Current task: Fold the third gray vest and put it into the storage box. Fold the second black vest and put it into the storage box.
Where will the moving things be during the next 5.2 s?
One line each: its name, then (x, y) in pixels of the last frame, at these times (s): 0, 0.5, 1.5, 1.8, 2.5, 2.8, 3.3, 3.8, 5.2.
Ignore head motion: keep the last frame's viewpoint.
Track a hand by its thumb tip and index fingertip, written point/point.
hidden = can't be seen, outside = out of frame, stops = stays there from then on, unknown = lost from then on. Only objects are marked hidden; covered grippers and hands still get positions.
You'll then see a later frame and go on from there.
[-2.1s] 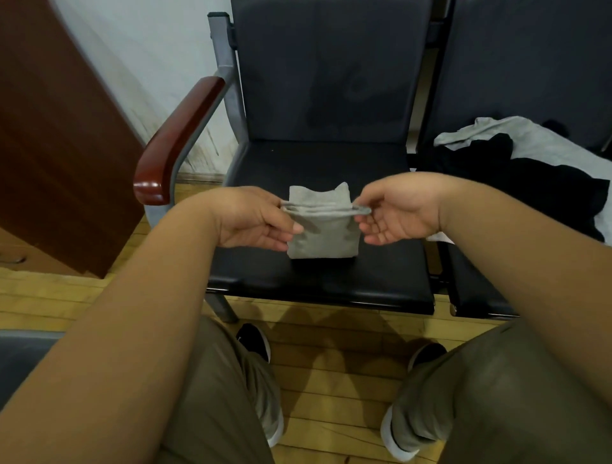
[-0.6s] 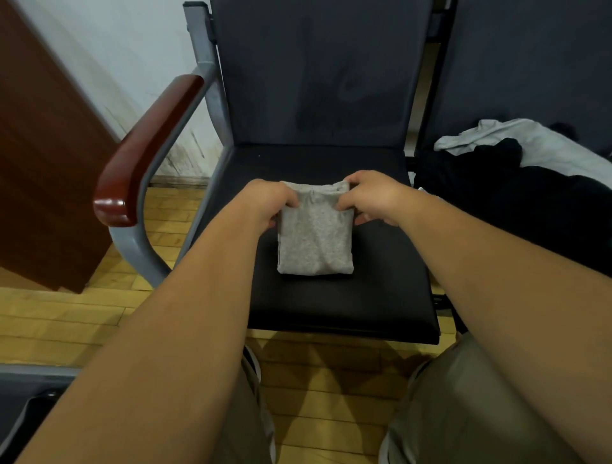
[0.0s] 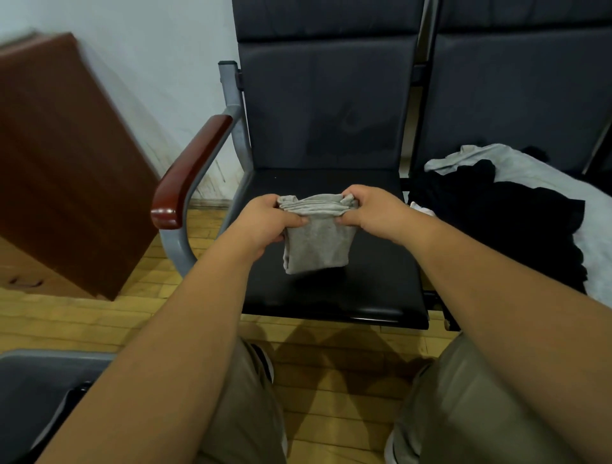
folded gray vest: (318, 234) (264, 218) (105, 370) (126, 389) (124, 399) (124, 399) (124, 399) hidden hidden
left hand: (306, 223)/(299, 210) (227, 214)/(222, 197) outside outside outside outside/(1, 427) (45, 359)/(56, 353) (208, 238)/(216, 240) (443, 236)/(449, 238)
right hand: (336, 220)/(337, 208) (270, 207)/(273, 196) (16, 358)/(12, 361) (40, 380)/(20, 380) (20, 369)/(24, 364) (30, 368)/(35, 375) (113, 322)/(115, 326) (243, 230)/(244, 243) (512, 243)/(535, 246)

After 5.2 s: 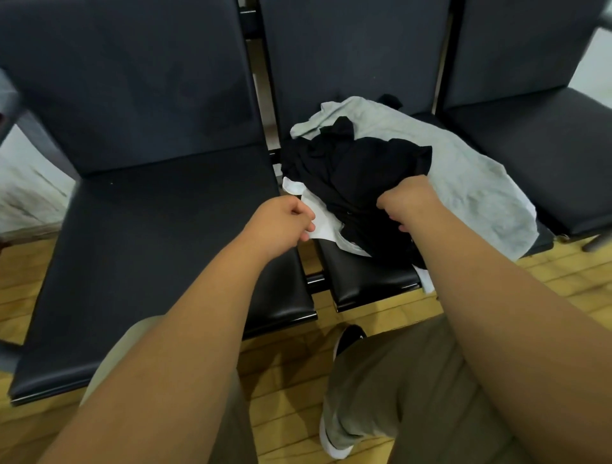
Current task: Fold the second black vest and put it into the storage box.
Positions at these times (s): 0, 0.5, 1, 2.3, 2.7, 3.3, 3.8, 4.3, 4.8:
black vest: (368, 182) (357, 182) (301, 207) (163, 335) (166, 306) (167, 301) (168, 296) (160, 289) (125, 282)
left hand: (306, 217)/(313, 219) (302, 222)/(310, 221) (290, 225)/(295, 183) (189, 290)/(173, 236) (122, 208)/(141, 216) (145, 219)/(146, 211) (103, 227)/(104, 234) (91, 249)/(96, 240) outside
right hand: (378, 204)/(400, 200) (383, 182)/(387, 178) (300, 175)/(309, 179) (193, 214)/(188, 210) (207, 222)/(209, 199) (168, 204)/(178, 206) (167, 234)/(179, 225) (152, 177)/(142, 166) (152, 90)/(167, 84)

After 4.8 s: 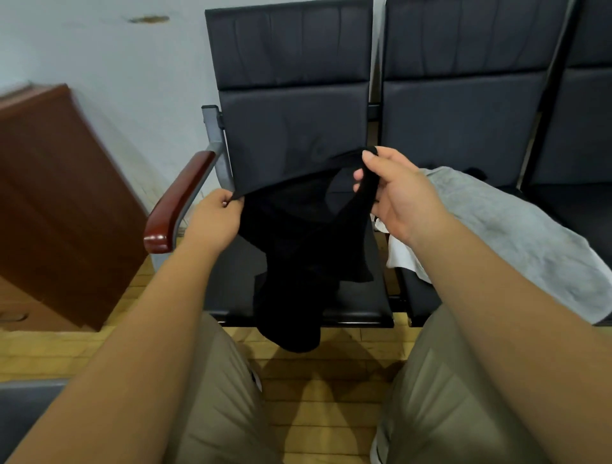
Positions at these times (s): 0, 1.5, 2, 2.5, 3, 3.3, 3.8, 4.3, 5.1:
black vest: (301, 249) (259, 161) (274, 137) (269, 48) (284, 188) (295, 259) (309, 271) stops
left hand: (240, 197)/(242, 209) outside outside outside (207, 86)/(211, 86) (264, 244)/(266, 244) (256, 295)/(244, 305) (240, 297)/(241, 301) (223, 297)/(216, 308)
right hand: (362, 156)/(363, 154) outside outside outside (310, 48)/(324, 70) (308, 231)/(321, 237) (337, 292)/(343, 303) (372, 293)/(375, 297) (365, 296)/(384, 298)

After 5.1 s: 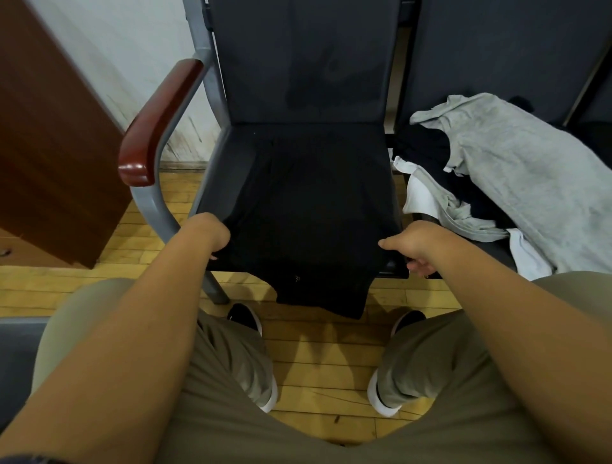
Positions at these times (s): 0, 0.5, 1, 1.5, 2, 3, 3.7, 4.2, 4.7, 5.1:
left hand: (218, 240)/(210, 251) (212, 245)/(205, 249) (243, 211)/(232, 209) (265, 144)/(255, 148) (257, 134)/(252, 138) (237, 135)/(231, 112) (231, 119)/(224, 110) (231, 127)/(225, 127) (234, 127)/(227, 125) (241, 136)/(220, 127)
right hand: (380, 244)/(400, 247) (395, 248)/(409, 258) (387, 210)/(398, 217) (356, 138)/(359, 144) (345, 132)/(348, 139) (354, 120)/(363, 122) (354, 117)/(367, 119) (367, 128)/(368, 127) (373, 124)/(382, 126) (387, 121)/(388, 116)

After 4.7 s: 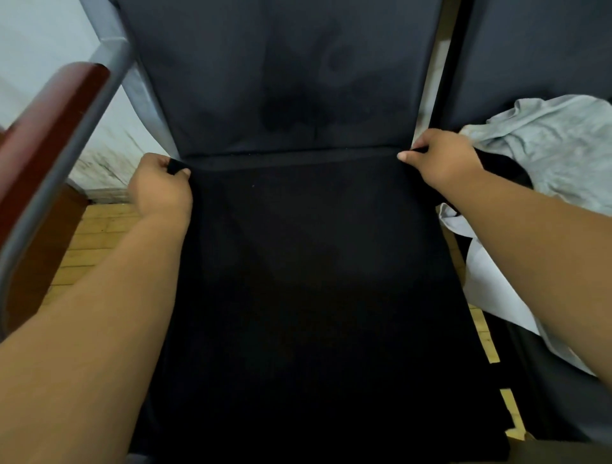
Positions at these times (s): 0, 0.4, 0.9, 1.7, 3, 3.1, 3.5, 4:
black vest: (316, 306) (321, 307) (319, 309) (322, 308) (312, 416) (312, 416) (312, 416) (311, 360)
left hand: (181, 169)/(169, 166) (193, 185)/(157, 173) (244, 215)/(212, 186) (205, 181)/(171, 171) outside outside outside outside/(234, 462)
right hand: (402, 152)/(415, 155) (426, 150)/(426, 139) (327, 226)/(326, 188) (331, 220)/(338, 179) outside outside outside outside/(392, 446)

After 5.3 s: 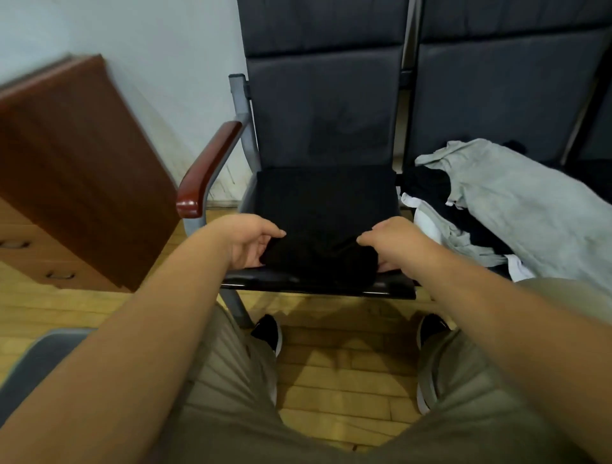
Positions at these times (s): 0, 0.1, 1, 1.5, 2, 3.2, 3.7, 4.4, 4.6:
left hand: (283, 238)/(289, 241) (284, 216)/(289, 218) (286, 161)/(288, 169) (287, 219)/(275, 215) (258, 217)/(256, 221) (253, 235)/(250, 231) (255, 235)/(246, 235) (258, 233)/(252, 232) (263, 229)/(254, 230)
right hand: (358, 241)/(363, 245) (359, 219)/(363, 220) (363, 153)/(361, 165) (362, 203)/(368, 203) (374, 216)/(379, 215) (398, 235)/(402, 235) (365, 217)/(374, 215) (270, 199)/(270, 195) (255, 194)/(259, 185)

